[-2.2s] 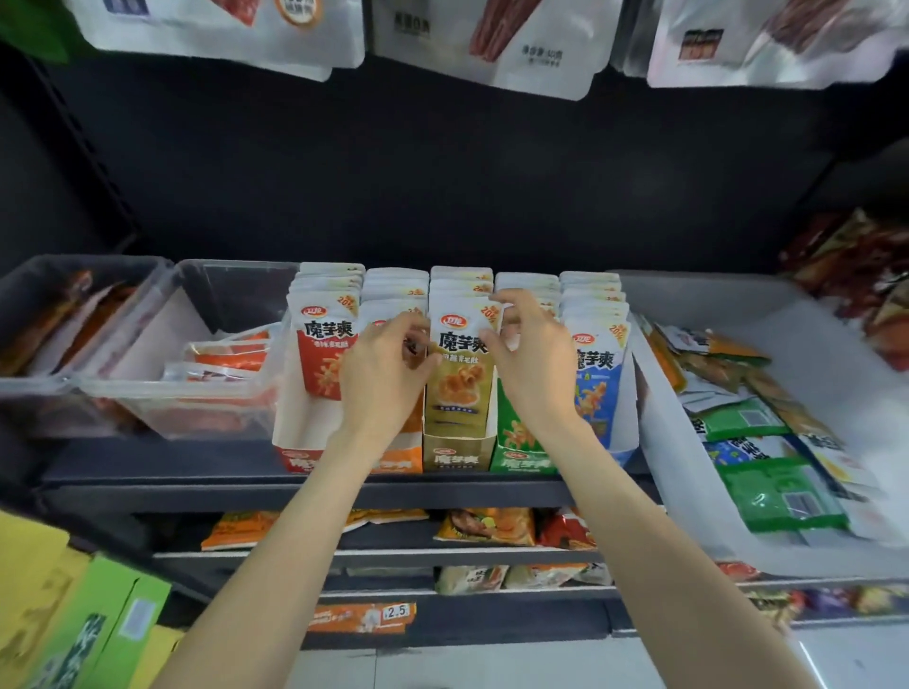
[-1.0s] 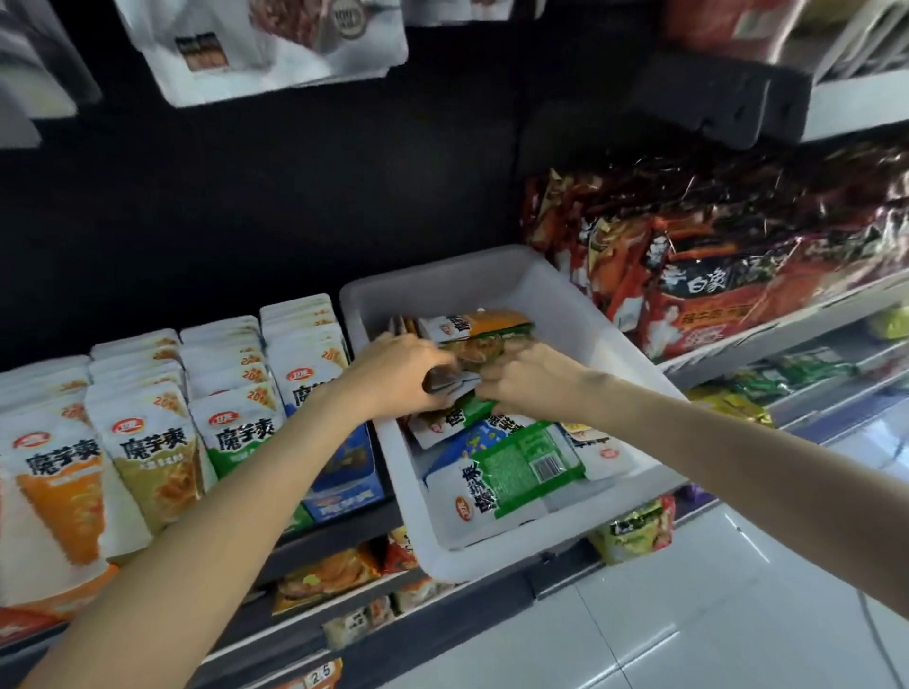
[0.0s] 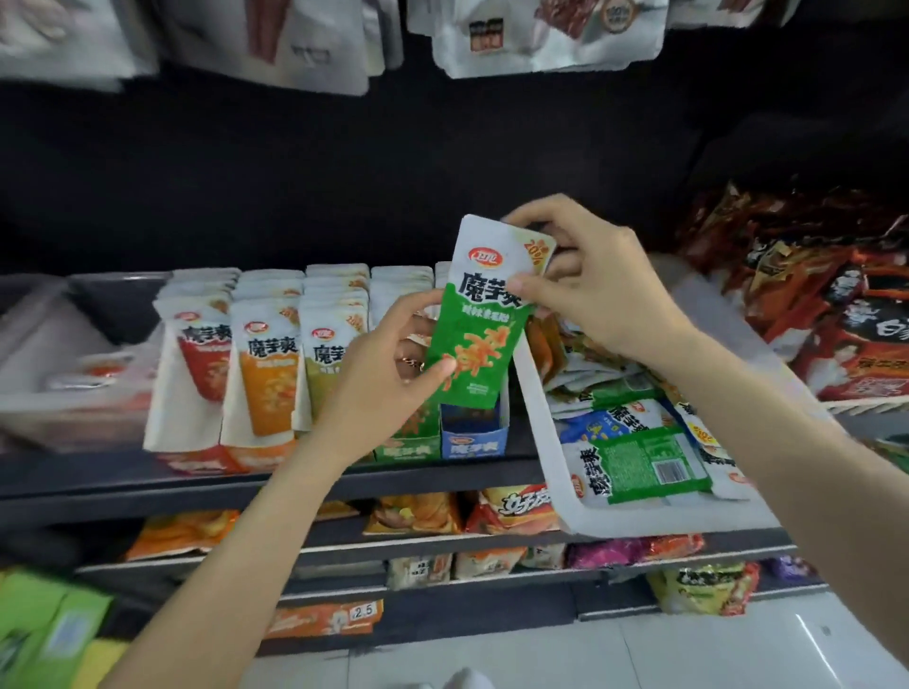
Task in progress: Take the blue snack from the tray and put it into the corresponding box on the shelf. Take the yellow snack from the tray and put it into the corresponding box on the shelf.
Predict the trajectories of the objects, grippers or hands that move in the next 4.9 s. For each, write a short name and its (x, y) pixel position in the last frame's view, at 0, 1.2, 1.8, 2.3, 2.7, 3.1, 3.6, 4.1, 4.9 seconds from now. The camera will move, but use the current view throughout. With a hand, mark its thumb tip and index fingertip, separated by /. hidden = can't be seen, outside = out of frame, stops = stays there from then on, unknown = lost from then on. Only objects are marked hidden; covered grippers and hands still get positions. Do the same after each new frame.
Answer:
green snack packet: (486, 310) (408, 383) (408, 383) (408, 383) (408, 383) hidden hidden hidden hidden
green snack packet: (614, 392) (614, 392) (616, 394) (629, 324) (422, 308) (394, 363) (407, 387) stops
green snack packet: (639, 466) (639, 466) (639, 466) (639, 466) (639, 466) (639, 466) (639, 466) (619, 454) (574, 302)
left hand: (455, 358)/(450, 297) (545, 406)/(538, 375) (569, 373)/(558, 342) (571, 340)/(568, 290) (395, 333)/(391, 301) (378, 370)/(367, 340) (429, 351)/(427, 320) (651, 434)/(654, 384) (554, 310)/(555, 269)
right hand: (508, 278)/(506, 223) (631, 400)/(625, 387) (633, 377)/(639, 384) (635, 325)/(632, 314) (450, 296)/(451, 246) (418, 329)/(413, 290) (490, 332)/(482, 305) (646, 463)/(633, 419) (599, 341)/(610, 300)

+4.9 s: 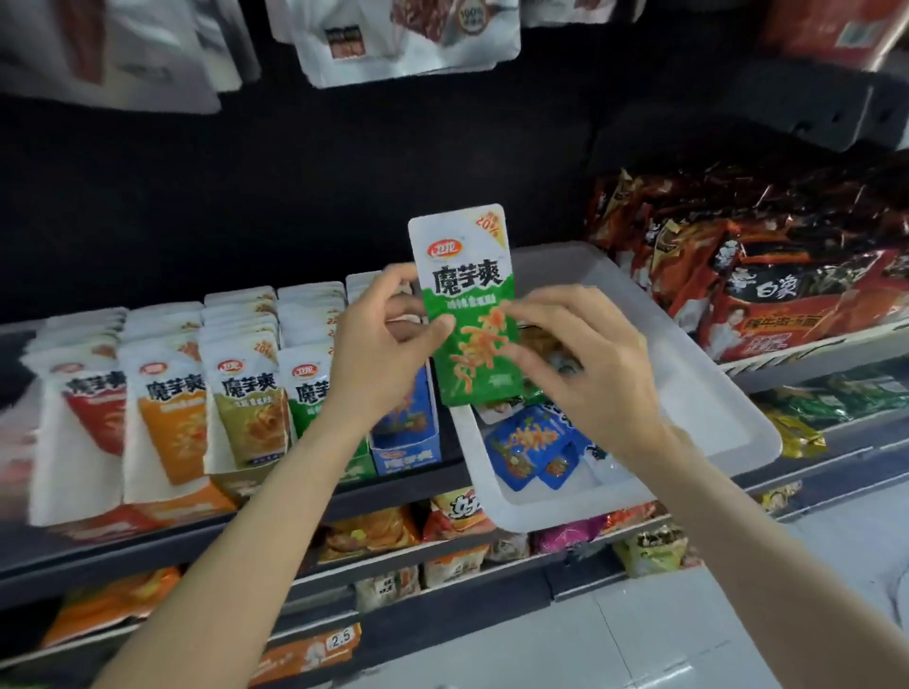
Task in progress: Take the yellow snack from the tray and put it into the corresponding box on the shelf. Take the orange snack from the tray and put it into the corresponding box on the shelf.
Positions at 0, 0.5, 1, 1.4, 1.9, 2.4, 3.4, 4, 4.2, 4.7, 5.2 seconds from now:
green snack packet: (467, 305) (316, 366) (315, 398) (324, 411) (324, 411) (324, 411) (324, 411) hidden hidden hidden hidden
green snack packet: hidden hidden (536, 375) (536, 375) (538, 386) (566, 323) (304, 361) (315, 406) stops
blue snack packet: (528, 435) (528, 435) (528, 435) (528, 435) (528, 435) (528, 435) (528, 435) (528, 435) (528, 435) (539, 434) (567, 329)
left hand: (456, 314)/(447, 274) (308, 388)/(291, 358) (307, 403)/(266, 344) (293, 371)/(270, 334) (538, 390)/(531, 358) (530, 303)/(519, 266) (299, 382)/(272, 355) (308, 393)/(282, 345) (405, 398)/(405, 364) (486, 418)/(470, 377) (539, 350)/(541, 322)
right hand: (499, 340)/(506, 298) (324, 328)/(334, 310) (320, 355)/(315, 332) (350, 349)/(351, 315) (562, 388)/(552, 375) (602, 326)/(600, 327) (324, 336)/(326, 305) (360, 355)/(364, 309) (514, 352)/(503, 338) (539, 432)/(570, 381) (571, 297)/(576, 290)

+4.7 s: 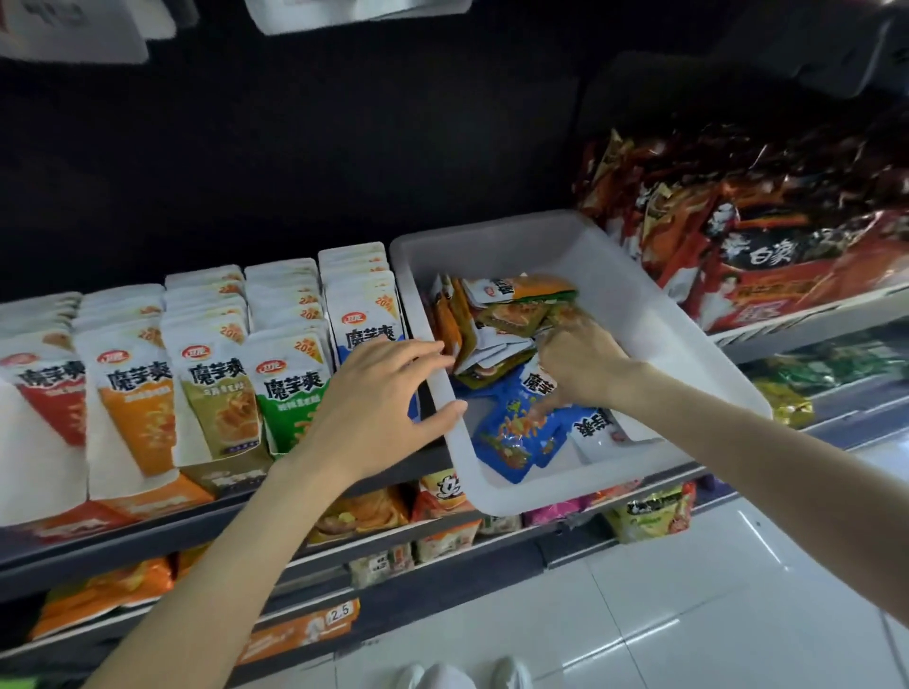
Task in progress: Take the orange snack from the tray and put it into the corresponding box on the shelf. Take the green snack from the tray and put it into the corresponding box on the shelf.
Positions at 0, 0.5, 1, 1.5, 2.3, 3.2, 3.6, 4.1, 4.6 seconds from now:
blue snack packet: (525, 412) (548, 303) (358, 290) (371, 372) (376, 374) (376, 374) (376, 374) hidden hidden
blue snack packet: hidden (569, 401) (569, 401) (569, 401) (577, 409) (463, 265) (353, 318) (372, 376) (372, 376)
left hand: (466, 399)/(451, 357) (519, 327)/(521, 296) (348, 301)/(330, 295) (352, 306)/(343, 291) (534, 409)/(552, 384) (424, 286)/(417, 278) (337, 327)/(316, 307) (403, 330)/(407, 311) (543, 446)/(562, 399)
right hand: (525, 410)/(557, 357) (552, 269)/(556, 261) (340, 265)/(360, 257) (361, 315)/(361, 273) (597, 392)/(597, 359) (487, 239)/(496, 172) (371, 285)/(355, 250) (459, 298)/(451, 276) (606, 388)/(585, 374)

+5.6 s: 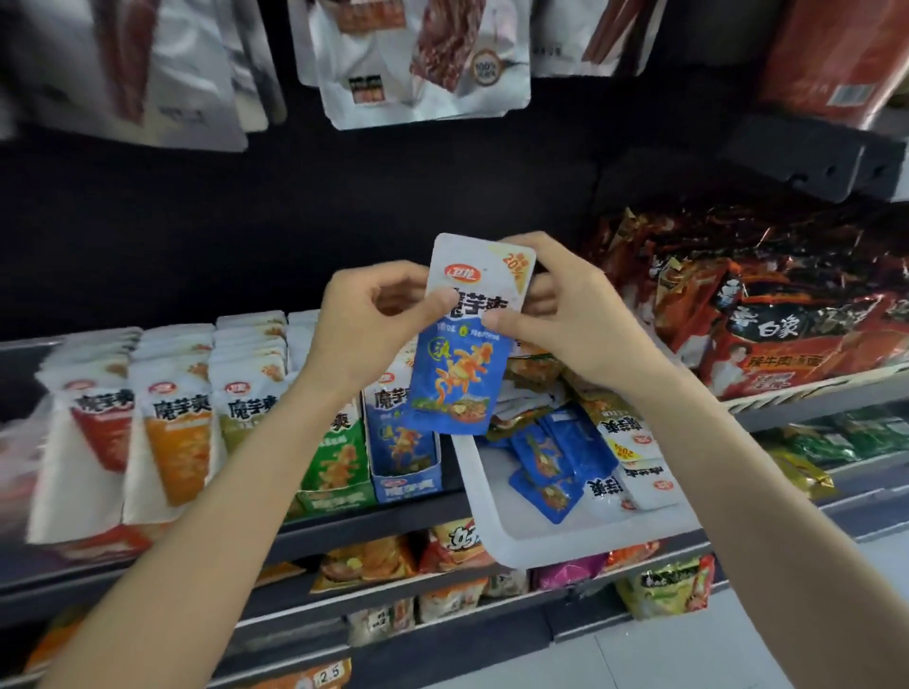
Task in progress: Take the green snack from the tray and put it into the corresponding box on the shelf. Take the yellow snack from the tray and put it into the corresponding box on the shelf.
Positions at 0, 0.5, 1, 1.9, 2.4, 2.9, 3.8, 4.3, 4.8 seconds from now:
blue snack packet: (467, 335) (393, 371) (402, 427) stops
yellow snack packet: hidden hidden hidden (603, 388) (623, 370) (536, 325) (229, 350) (243, 425) (239, 404)
left hand: (455, 293)/(457, 289) (365, 352)/(356, 316) (404, 356)/(407, 329) (595, 394)/(589, 388) (609, 346)/(619, 347) (515, 330)/(504, 282) (221, 492)/(218, 487) (210, 505)/(212, 497) (305, 419)/(311, 393)
right hand: (480, 314)/(490, 256) (395, 349)/(396, 311) (459, 358)/(457, 337) (598, 436)/(616, 413) (671, 347)/(651, 358) (555, 376)/(576, 326) (258, 310)/(249, 295) (242, 367)/(227, 344) (390, 319)/(387, 310)

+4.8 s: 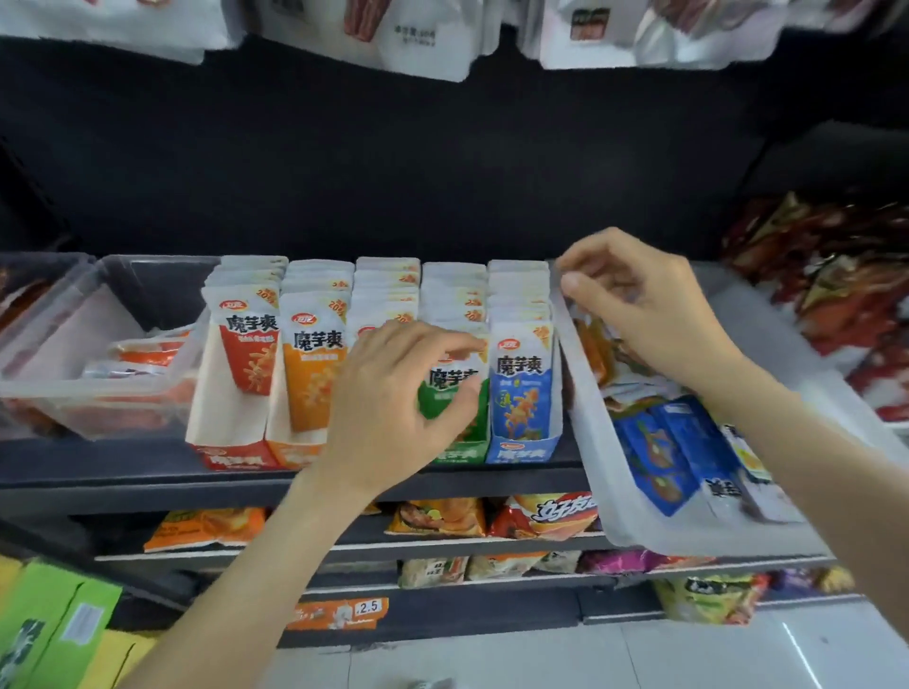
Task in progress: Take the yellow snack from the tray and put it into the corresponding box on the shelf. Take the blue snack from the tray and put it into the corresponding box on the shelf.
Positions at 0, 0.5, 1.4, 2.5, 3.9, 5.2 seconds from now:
yellow snack packet: hidden (622, 349) (713, 319) (373, 317) (379, 374) (379, 374)
orange snack packet: hidden hidden (639, 368) hidden (608, 363) (558, 360)
left hand: (472, 370)/(471, 346) (611, 394)/(579, 359) (643, 329)/(640, 269) (361, 334)/(355, 317) (643, 407)/(614, 351) (538, 363)/(542, 304)
right hand: (562, 281)/(559, 271) (623, 342)/(621, 344) (778, 294)/(747, 284) (398, 276)/(385, 254) (616, 360)/(625, 364) (611, 325)/(617, 254)

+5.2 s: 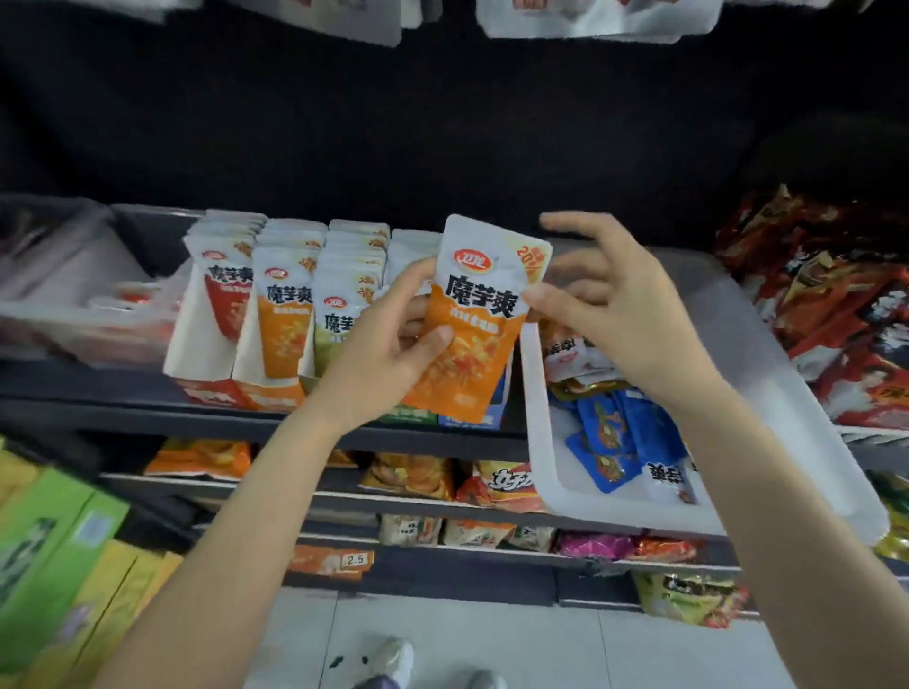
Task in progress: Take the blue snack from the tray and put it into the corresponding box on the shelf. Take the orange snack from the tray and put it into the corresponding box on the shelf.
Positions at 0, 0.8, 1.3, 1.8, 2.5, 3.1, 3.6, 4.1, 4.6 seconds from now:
orange snack packet: (473, 320) (255, 273) (281, 326) stops
orange snack packet: (627, 318) (627, 318) (627, 318) (620, 314) (611, 308) (670, 294) (638, 330) (534, 312) (278, 265)
left hand: (461, 322)/(463, 265) (240, 267)/(232, 262) (254, 276)/(253, 250) (424, 293)/(445, 284) (614, 305)/(611, 290) (668, 275)/(665, 244) (646, 313)/(665, 278) (518, 326)/(523, 280) (246, 319)/(234, 277)
right hand: (522, 288)/(538, 222) (251, 241)/(268, 238) (286, 276)/(309, 256) (531, 302)/(529, 289) (634, 325)/(619, 307) (695, 290)/(699, 278) (684, 282)/(689, 203) (548, 273)/(554, 246) (279, 221)/(263, 202)

